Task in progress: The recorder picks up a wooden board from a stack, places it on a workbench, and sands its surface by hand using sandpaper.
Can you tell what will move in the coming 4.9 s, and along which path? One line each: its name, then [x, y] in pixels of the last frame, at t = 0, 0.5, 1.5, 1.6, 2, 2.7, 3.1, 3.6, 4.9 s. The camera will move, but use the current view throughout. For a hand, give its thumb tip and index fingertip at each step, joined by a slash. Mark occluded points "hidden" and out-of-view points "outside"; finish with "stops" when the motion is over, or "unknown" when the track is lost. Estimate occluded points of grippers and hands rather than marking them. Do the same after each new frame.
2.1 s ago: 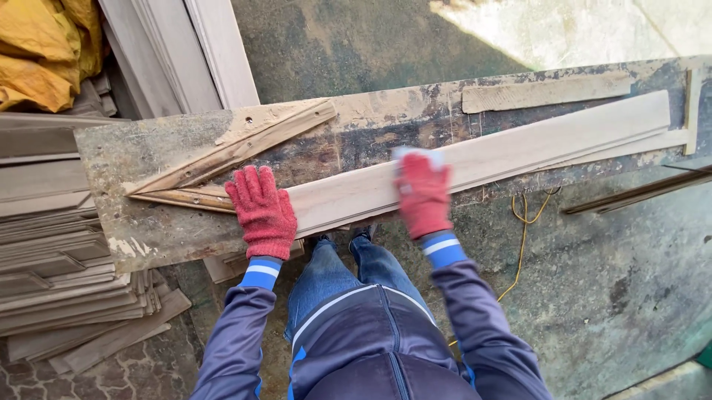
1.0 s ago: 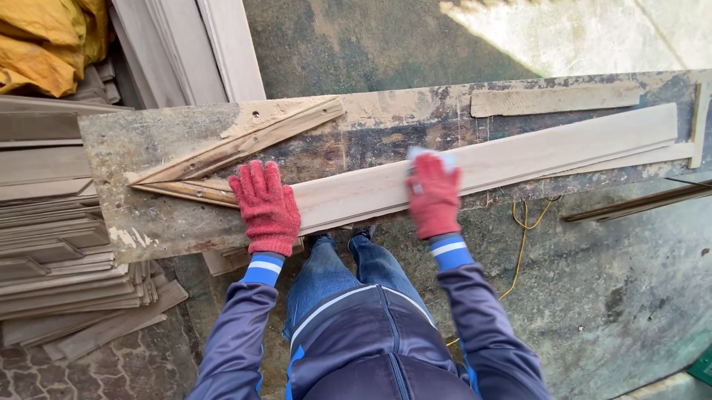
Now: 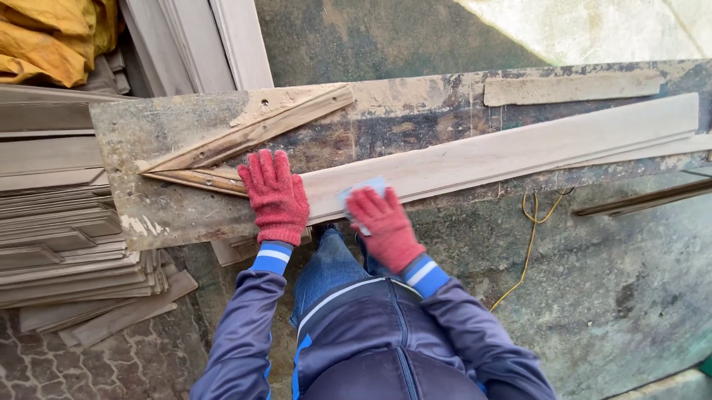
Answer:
pale blue sandpaper piece: [364, 194] [370, 197] [393, 193] [427, 186] [428, 187] [355, 203] [394, 193] [426, 187] [399, 195]
left hand: [298, 179]/[280, 154] [299, 179]/[283, 154] [310, 175]/[294, 150] stops
right hand: [351, 226]/[350, 200] [355, 225]/[355, 201] [382, 216]/[378, 194] [404, 207]/[408, 186] [405, 206]/[407, 187] [345, 229]/[339, 207] [374, 217]/[379, 194] [407, 200]/[413, 186] [380, 214]/[385, 192]

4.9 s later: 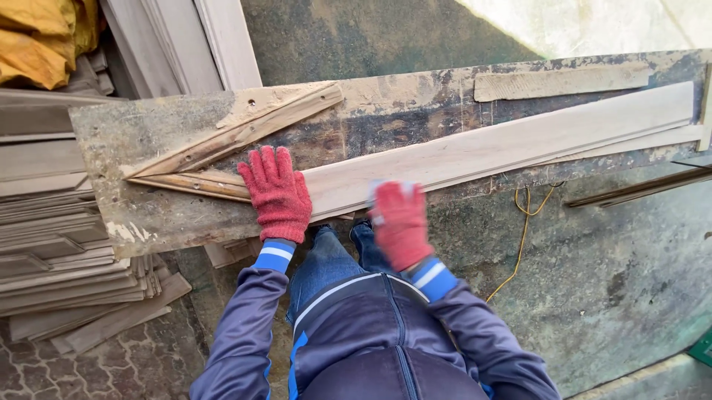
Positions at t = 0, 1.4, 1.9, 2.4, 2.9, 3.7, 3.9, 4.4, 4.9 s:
pale blue sandpaper piece: [392, 192] [420, 154] [471, 151] [496, 147] [556, 122] [527, 123] [457, 133] [465, 138] [504, 138]
left hand: [301, 173]/[283, 147] [288, 177]/[273, 155] [287, 176]/[276, 152] [379, 149]/[354, 128] stops
right hand: [372, 212]/[377, 190] [384, 181]/[395, 152] [442, 167]/[452, 142] [459, 163]/[470, 140] [524, 143]/[529, 120] [500, 143]/[509, 123] [445, 161]/[446, 134] [452, 165]/[455, 136] [487, 158]/[489, 134]

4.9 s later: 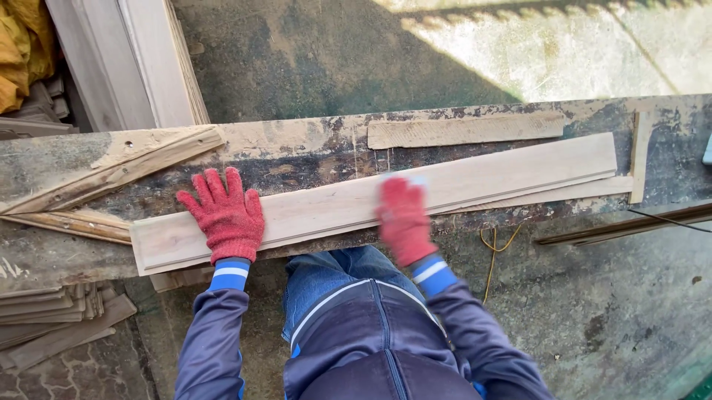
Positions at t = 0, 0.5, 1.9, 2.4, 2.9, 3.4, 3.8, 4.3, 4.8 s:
pale blue sandpaper piece: [402, 186] [455, 187] [465, 194] [460, 174] [416, 176] [377, 201] [328, 215] [352, 214] [389, 206]
right hand: [385, 205]/[388, 180] [427, 199]/[433, 183] [434, 206]/[440, 190] [429, 187]/[438, 168] [388, 198]/[392, 174] [354, 229]/[352, 205] [313, 244]/[309, 220] [333, 236]/[333, 215] [359, 228]/[363, 208]

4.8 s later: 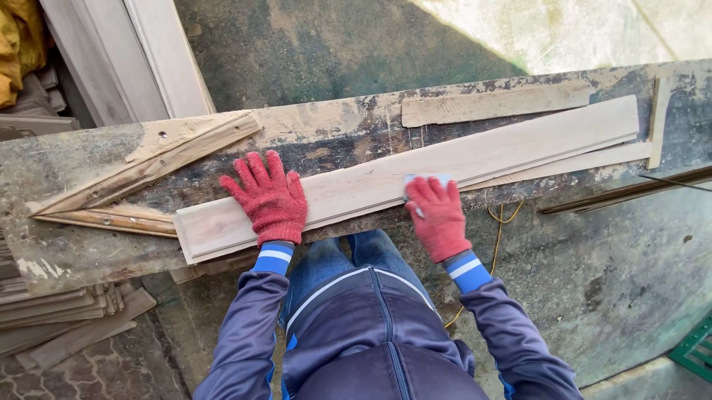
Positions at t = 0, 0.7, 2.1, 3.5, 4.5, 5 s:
pale blue sandpaper piece: [427, 184] [365, 183] [495, 149] [518, 158] [480, 162] [489, 155]
left hand: [295, 174]/[271, 155] [296, 173]/[272, 153] [414, 142]/[391, 123] [417, 142]/[394, 122] stops
right hand: [398, 207]/[400, 187] [353, 212]/[351, 184] [480, 180]/[483, 148] [503, 182]/[505, 156] [482, 194]/[470, 176] [496, 185]/[480, 175]

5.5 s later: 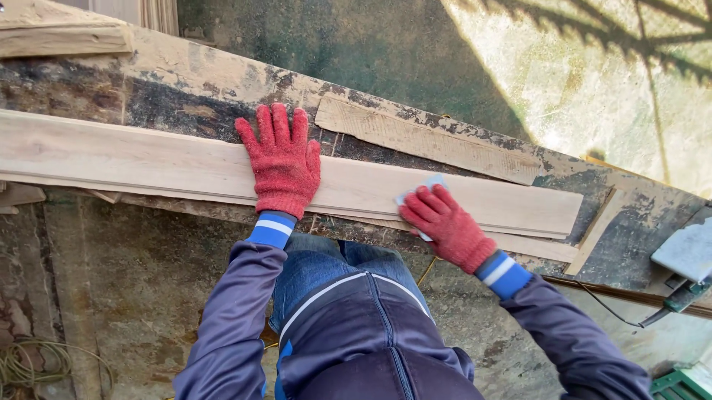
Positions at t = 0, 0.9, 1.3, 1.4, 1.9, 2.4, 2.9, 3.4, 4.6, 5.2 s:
long pale wooden board: [307, 183] [307, 183] [307, 183] [307, 183] [307, 183] [307, 183] [307, 183] [307, 183] [352, 184] [350, 183]
pale blue sandpaper piece: [423, 197] [351, 172] [434, 184] [341, 161] [397, 176] [427, 185] [402, 175] [456, 187] [558, 245] [572, 249]
left hand: [315, 143]/[299, 114] [303, 149]/[286, 114] [143, 121]/[106, 85] [147, 122]/[113, 84] [144, 121]/[112, 84] [145, 120]/[111, 84] [154, 121]/[116, 86] [389, 171]/[381, 131] [435, 234]/[440, 179] [432, 240]/[432, 184]
right hand: [405, 231]/[397, 207] [325, 196]/[334, 166] [400, 190]/[421, 173] [310, 180]/[324, 151] [358, 177]/[380, 155] [391, 185]/[413, 167] [362, 192]/[384, 166] [419, 212]/[440, 182] [522, 241]/[549, 229] [535, 242]/[565, 233]

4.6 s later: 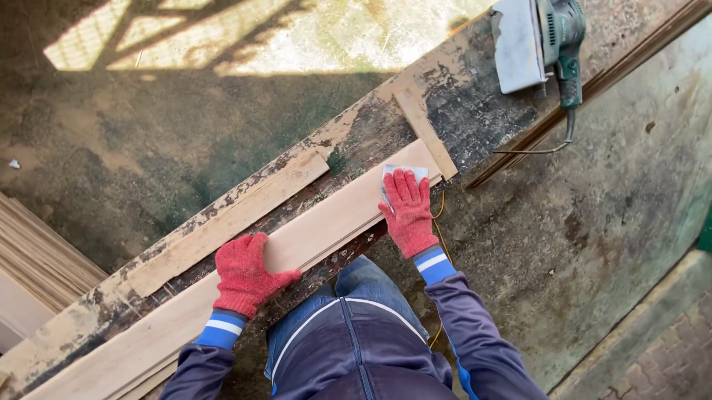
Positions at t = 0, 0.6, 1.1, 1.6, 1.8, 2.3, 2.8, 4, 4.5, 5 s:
long pale wooden board: [231, 291] [235, 289] [256, 270] [258, 276] [258, 276] [255, 275] [255, 276] [259, 267] [260, 265] [264, 264]
pale blue sandpaper piece: [404, 179] [423, 166] [394, 164] [405, 175] [416, 169] [459, 146] [453, 150] [437, 130] [427, 122] [404, 133]
left hand: [299, 274]/[264, 237] [310, 276]/[273, 239] [294, 223]/[284, 214] stops
right hand: [377, 204]/[384, 176] [393, 190]/[404, 162] [369, 195]/[376, 165] [384, 200]/[391, 171] [398, 199]/[400, 171] [430, 166]/[441, 143] [421, 172]/[431, 150] [410, 152]/[420, 126] [400, 144]/[409, 117] [380, 165]/[382, 138]

